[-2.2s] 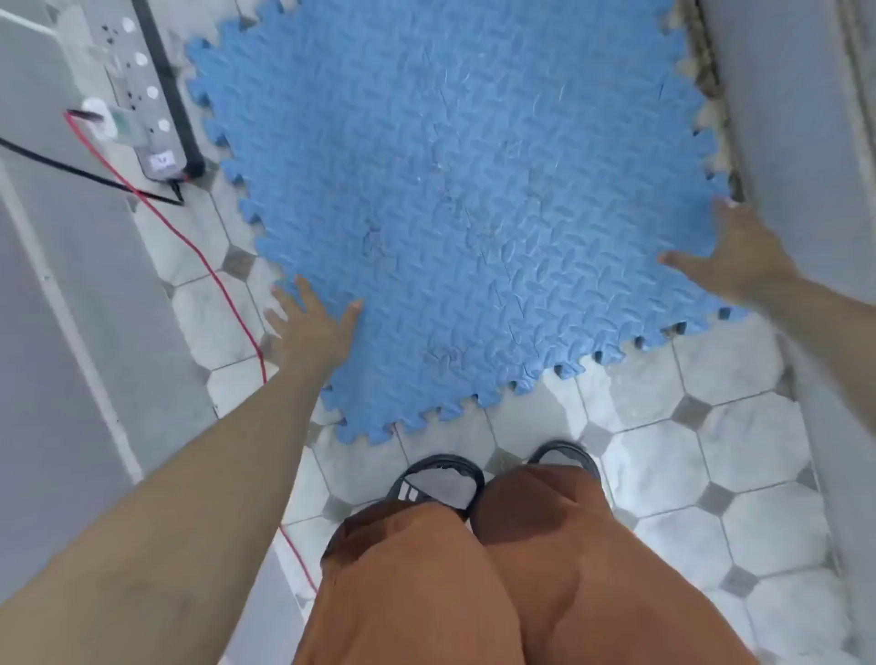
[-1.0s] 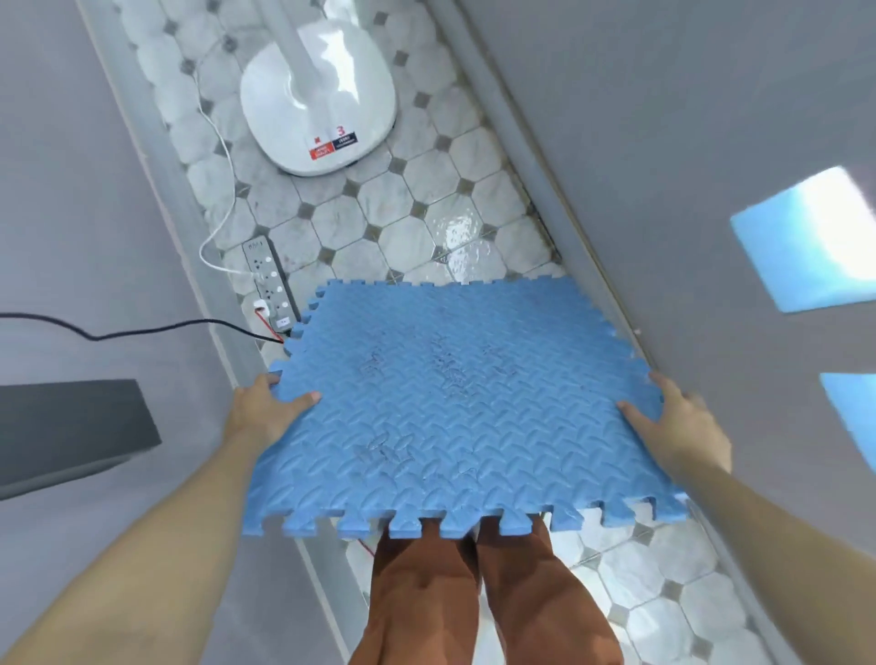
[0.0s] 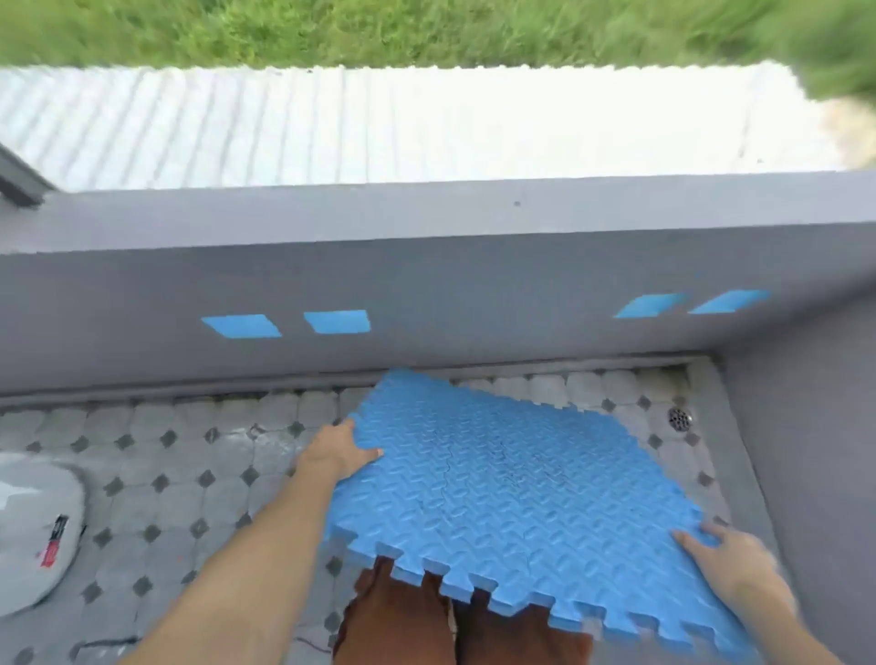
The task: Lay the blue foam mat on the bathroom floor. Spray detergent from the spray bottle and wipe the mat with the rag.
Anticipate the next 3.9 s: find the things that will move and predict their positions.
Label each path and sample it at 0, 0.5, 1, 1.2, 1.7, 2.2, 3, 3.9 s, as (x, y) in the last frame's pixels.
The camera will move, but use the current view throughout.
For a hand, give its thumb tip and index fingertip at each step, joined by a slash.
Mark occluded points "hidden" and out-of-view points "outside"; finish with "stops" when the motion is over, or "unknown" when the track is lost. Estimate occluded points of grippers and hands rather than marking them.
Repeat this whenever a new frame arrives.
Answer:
blue foam puzzle mat: (513, 487) (650, 508) (651, 530) (625, 510) (628, 485) stops
left hand: (386, 450)/(354, 427) (627, 399)/(600, 360) (694, 422)/(679, 393) (658, 425)/(651, 403) (619, 426)/(628, 402) (616, 426)/(629, 398) outside outside
right hand: (675, 533)/(697, 534) outside outside (724, 657)/outside (648, 584)/(670, 608) (628, 563)/(651, 584) outside outside

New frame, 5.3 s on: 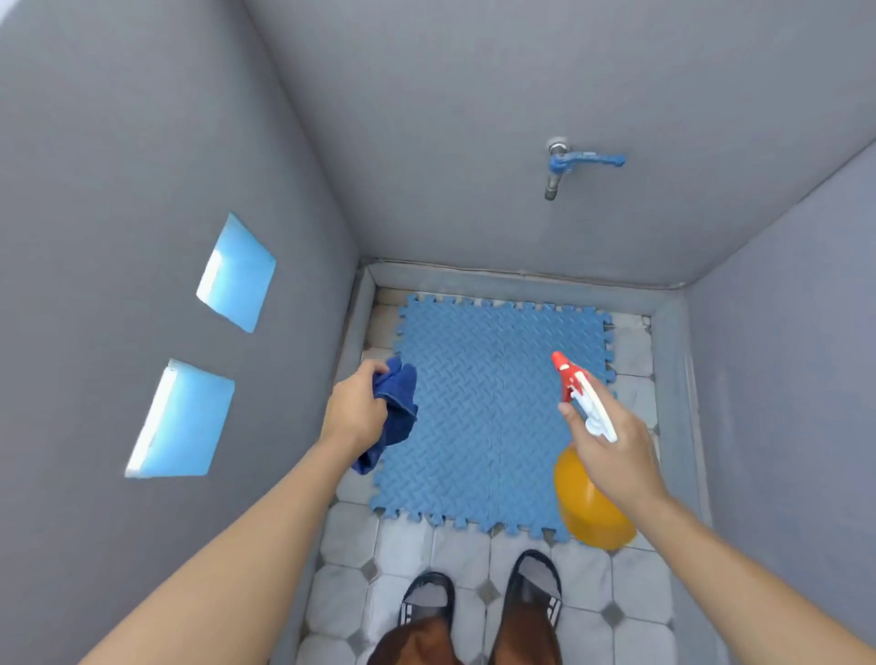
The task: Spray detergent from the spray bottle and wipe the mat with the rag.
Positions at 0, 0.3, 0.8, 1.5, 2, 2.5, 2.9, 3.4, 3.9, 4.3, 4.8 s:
dark blue rag: (390, 409) (372, 450) (399, 448) (413, 441) (412, 442) (411, 441) (409, 443) (416, 441) stops
orange spray bottle: (594, 480) (562, 536) (541, 518) (521, 464) (505, 477) (510, 494) (532, 511) (559, 520) (567, 516) (561, 514) (540, 574)
left hand: (370, 396)/(390, 375) (344, 450)/(357, 428) (377, 450)/(396, 431) (410, 460)/(417, 433) (415, 460)/(411, 431) (416, 461)/(413, 431) (425, 452)/(410, 429) (435, 456)/(422, 432) (428, 459)/(423, 431) stops
right hand: (566, 405)/(573, 369) (515, 459)/(511, 439) (513, 455)/(514, 450) (488, 404)/(489, 398) (465, 418)/(473, 418) (475, 431)/(480, 441) (523, 440)/(528, 455) (561, 450)/(566, 460) (554, 446)/(559, 458) (536, 449)/(544, 461) (497, 517)/(505, 523)

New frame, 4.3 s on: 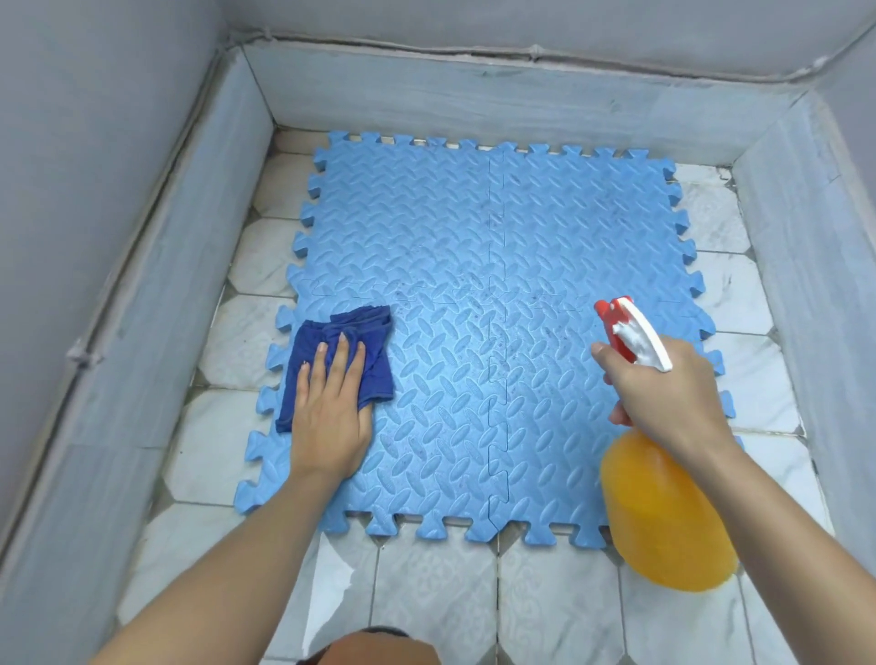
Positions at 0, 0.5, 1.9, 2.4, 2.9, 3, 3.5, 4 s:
dark blue rag: (339, 359) (337, 361) (517, 341) (525, 375) (523, 377) (523, 377) (523, 377) (519, 361)
orange spray bottle: (662, 487) (635, 634) (723, 634) (779, 628) (825, 561) (820, 559) stops
left hand: (364, 400)/(356, 348) (363, 401)/(356, 348) (491, 365)/(507, 317) (570, 408)/(560, 369) (720, 458)/(747, 416) (703, 453)/(727, 408) (657, 445)/(676, 394) (523, 391)/(510, 332)
right hand: (598, 342)/(616, 370) (515, 505)/(537, 516) (723, 504)/(733, 518) (868, 528)/(866, 525) outside (872, 562)/outside (674, 534)/(774, 512) (605, 354)/(632, 315)

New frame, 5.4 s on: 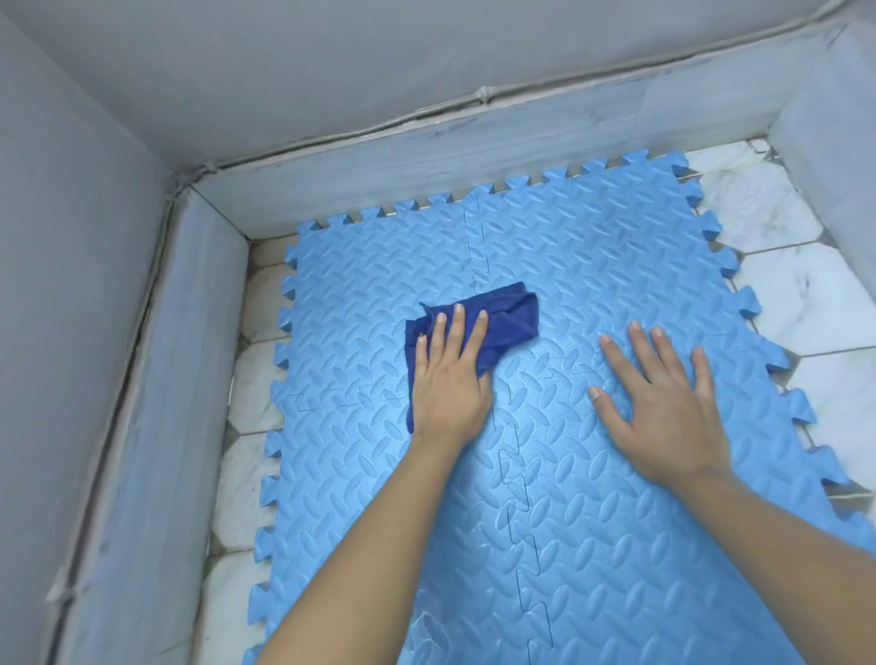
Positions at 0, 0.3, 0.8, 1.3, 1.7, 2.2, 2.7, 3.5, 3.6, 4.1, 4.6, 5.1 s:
dark blue rag: (468, 340) (353, 299) (368, 240) (490, 239) (379, 244) (527, 246) (620, 226) (689, 245) (681, 266) (679, 273) (582, 361) (377, 491)
left hand: (479, 364)/(477, 311) (372, 333)/(344, 306) (366, 264)/(344, 234) (547, 277)/(544, 248) (398, 271)/(381, 245) (544, 280)/(537, 244) (657, 247)/(650, 213) (720, 269)/(720, 232) (707, 318)/(699, 285) (690, 299)/(716, 263) (586, 443)/(597, 405) (426, 565)/(423, 514)
right hand: (599, 389)/(612, 339) (599, 390)/(612, 339) (601, 390)/(613, 343) (605, 391)/(617, 341) (604, 393)/(617, 342) (642, 394)/(660, 345) (760, 414)/(784, 377) (771, 419)/(785, 378) (774, 419)/(787, 378) (779, 423)/(787, 378) (776, 425)/(787, 379) (712, 437)/(667, 382)

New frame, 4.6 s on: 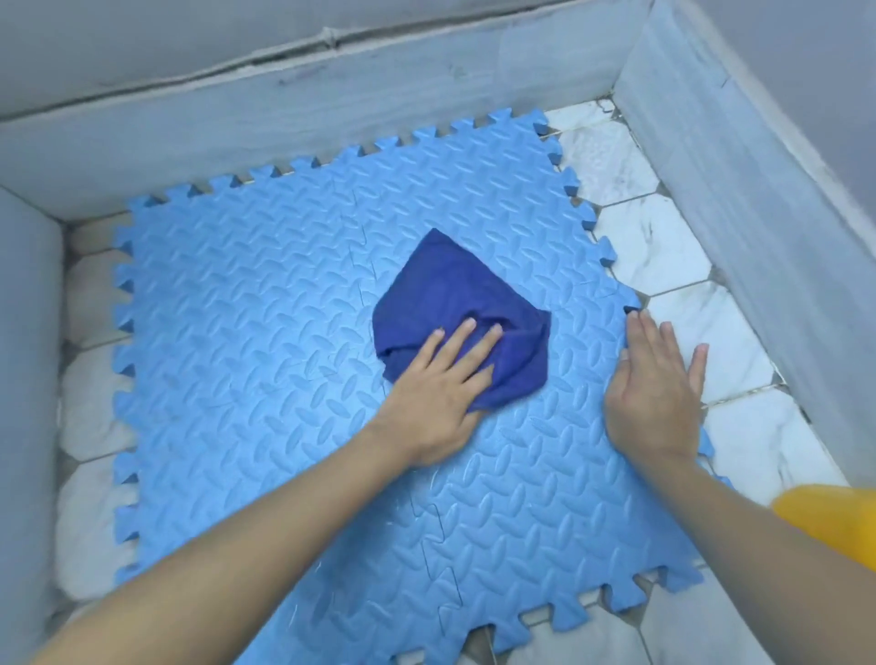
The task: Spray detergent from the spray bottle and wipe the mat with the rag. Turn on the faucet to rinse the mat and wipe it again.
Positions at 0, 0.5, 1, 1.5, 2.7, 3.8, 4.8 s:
dark blue rag: (460, 322) (260, 493) (196, 595) (512, 425) (500, 479) (243, 345) outside
left hand: (476, 403)/(484, 365) (324, 562)/(316, 508) outside/(232, 612) (517, 451)/(527, 395) (479, 535)/(508, 469) (311, 381)/(298, 334) unknown
right hand: (632, 359)/(638, 317) (584, 379)/(544, 333) (634, 421)/(650, 374) (682, 438)/(670, 386) (634, 405)/(647, 361) (491, 342)/(498, 294) unknown

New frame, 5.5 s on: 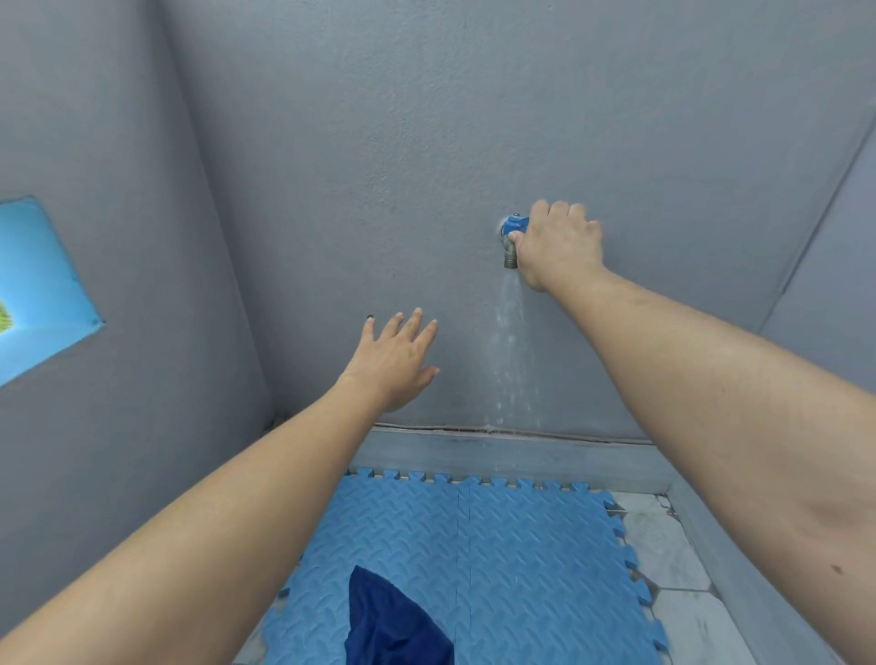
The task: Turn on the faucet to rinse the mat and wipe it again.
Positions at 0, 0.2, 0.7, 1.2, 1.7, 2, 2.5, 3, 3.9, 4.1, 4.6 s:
dark blue rag: (394, 628) (394, 628) (394, 628) outside (342, 564) (424, 565) (378, 518) (526, 516) (560, 506) (551, 537) (444, 580)
faucet with blue lever handle: (517, 226) (517, 225) (523, 224) (536, 209) hidden hidden hidden hidden hidden hidden hidden
left hand: (437, 363)/(433, 314) (437, 367)/(433, 318) (415, 377)/(412, 327) (443, 644)/(426, 571) (347, 548)/(292, 547) (446, 591)/(419, 555) (366, 521)/(341, 515) (534, 539)/(534, 513) (558, 517)/(557, 492) (547, 577)/(542, 550) (427, 587)/(418, 554)
right hand: (517, 227)/(545, 216) (516, 228)/(543, 217) (515, 223)/(543, 223) (562, 600)/(581, 547) (568, 630)/(578, 588) (571, 634)/(583, 592) (572, 634)/(583, 593) (571, 633)/(583, 595) (579, 631)/(592, 593) stops

